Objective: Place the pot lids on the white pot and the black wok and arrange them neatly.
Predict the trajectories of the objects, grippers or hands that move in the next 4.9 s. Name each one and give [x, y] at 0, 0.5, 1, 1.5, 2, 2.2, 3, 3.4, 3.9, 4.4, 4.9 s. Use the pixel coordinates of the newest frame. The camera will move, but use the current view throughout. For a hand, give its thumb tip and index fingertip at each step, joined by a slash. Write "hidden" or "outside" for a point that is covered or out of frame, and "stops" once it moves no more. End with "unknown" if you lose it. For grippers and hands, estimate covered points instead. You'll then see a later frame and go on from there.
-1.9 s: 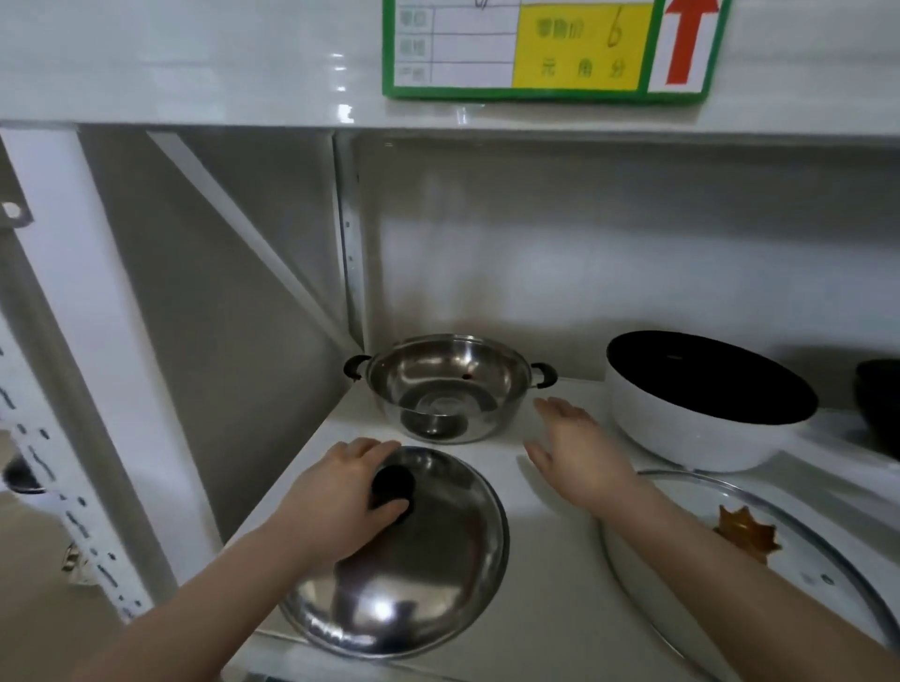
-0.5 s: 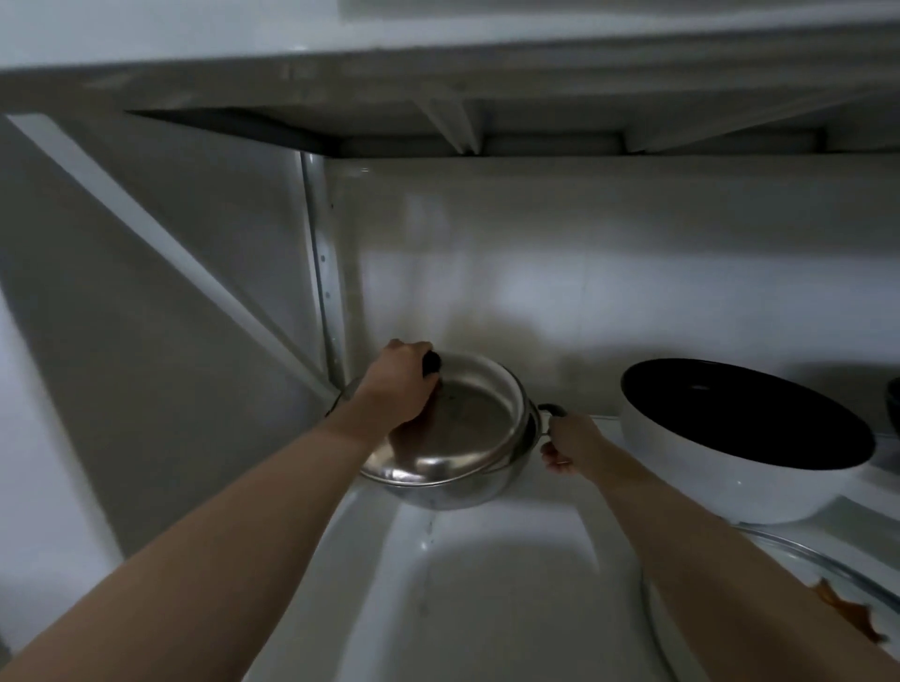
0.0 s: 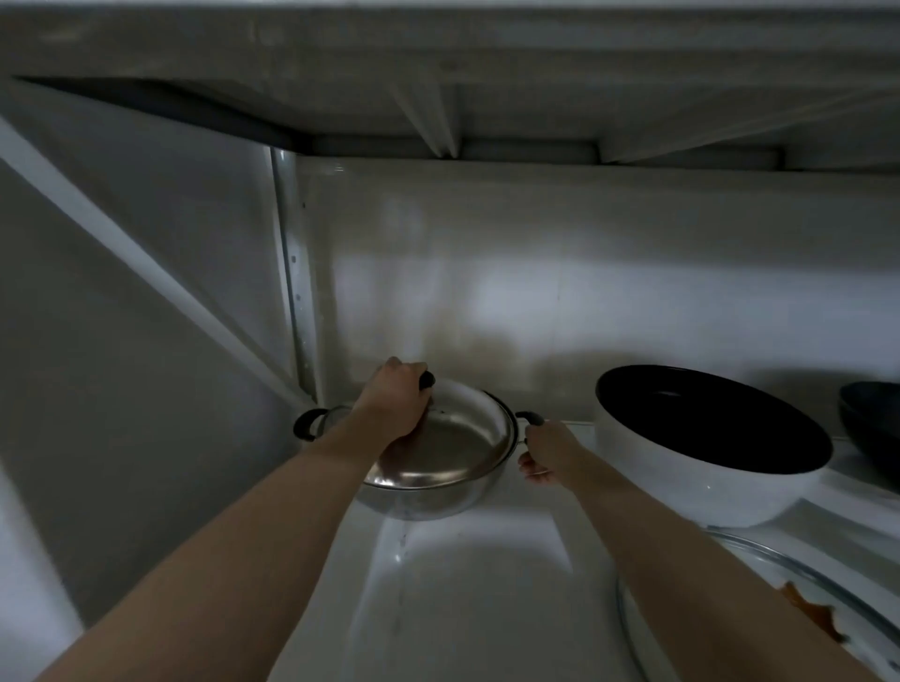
glass lid with amber crown knob: [787, 640] [787, 640] [787, 640] [787, 640] [787, 640] [787, 640] [787, 640] outside outside [810, 499] [721, 413]
left hand: [427, 383]/[420, 374] [430, 383]/[423, 372] [429, 390]/[423, 377] [428, 389]/[423, 376] [491, 382]/[477, 348] [536, 399]/[516, 359] outside/[812, 496] [871, 645]/[801, 578] [871, 643]/[818, 613] [891, 433]/[832, 408] [763, 369]/[740, 365]
right hand: [533, 433]/[521, 441] [535, 435]/[522, 433] [534, 433]/[520, 432] [535, 431]/[524, 441] [650, 403]/[644, 379] [779, 426]/[746, 376] outside outside outside outside outside

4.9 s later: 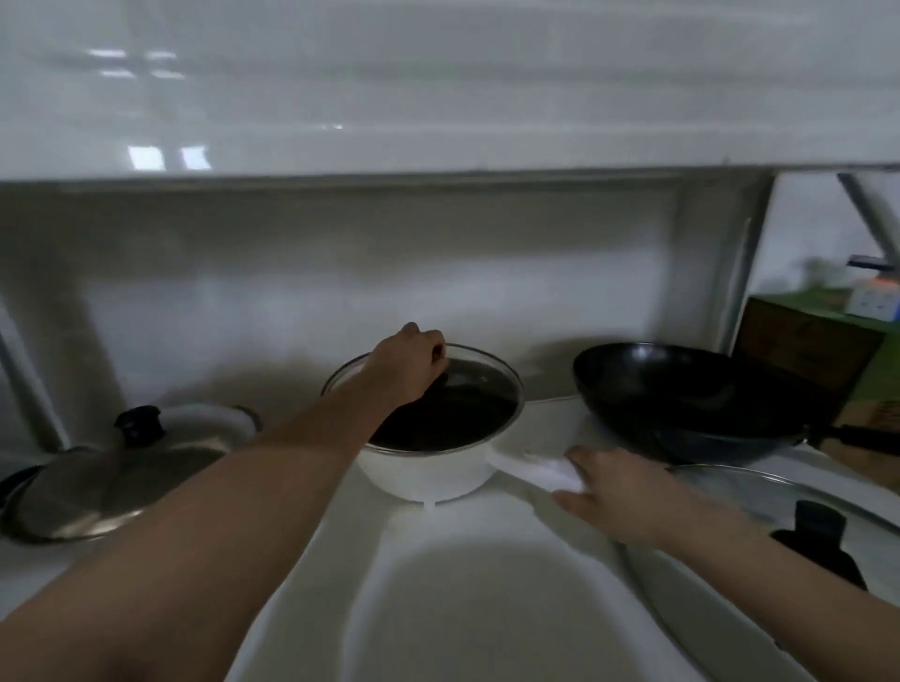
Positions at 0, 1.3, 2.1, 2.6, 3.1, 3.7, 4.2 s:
large glass lid with black handle: [787, 577] [787, 577] [787, 577] [787, 577] [787, 577] [787, 577] [784, 614]
left hand: [446, 356]/[439, 353] [449, 363]/[441, 359] [498, 446]/[495, 391] [686, 463]/[636, 378] outside/[878, 397] [870, 495]/[780, 449] [847, 553]/[798, 547]
right hand: [550, 485]/[566, 462] [551, 486]/[567, 467] [655, 452]/[640, 381] [888, 444]/[838, 360] outside outside outside

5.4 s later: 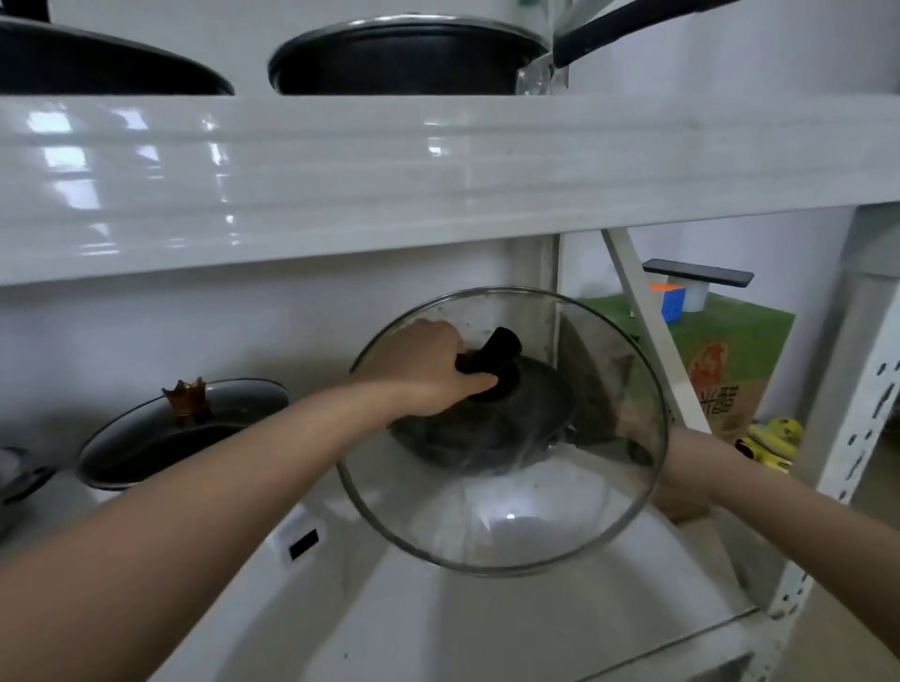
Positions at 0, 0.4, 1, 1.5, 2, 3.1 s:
large glass lid with black handle: [502, 429] [473, 381] [480, 401] hidden hidden hidden
left hand: [498, 372]/[451, 377] [483, 345]/[448, 347] [481, 364]/[454, 361] unknown
right hand: [628, 468]/[628, 457] [626, 469]/[628, 454] [613, 465]/[612, 450] unknown

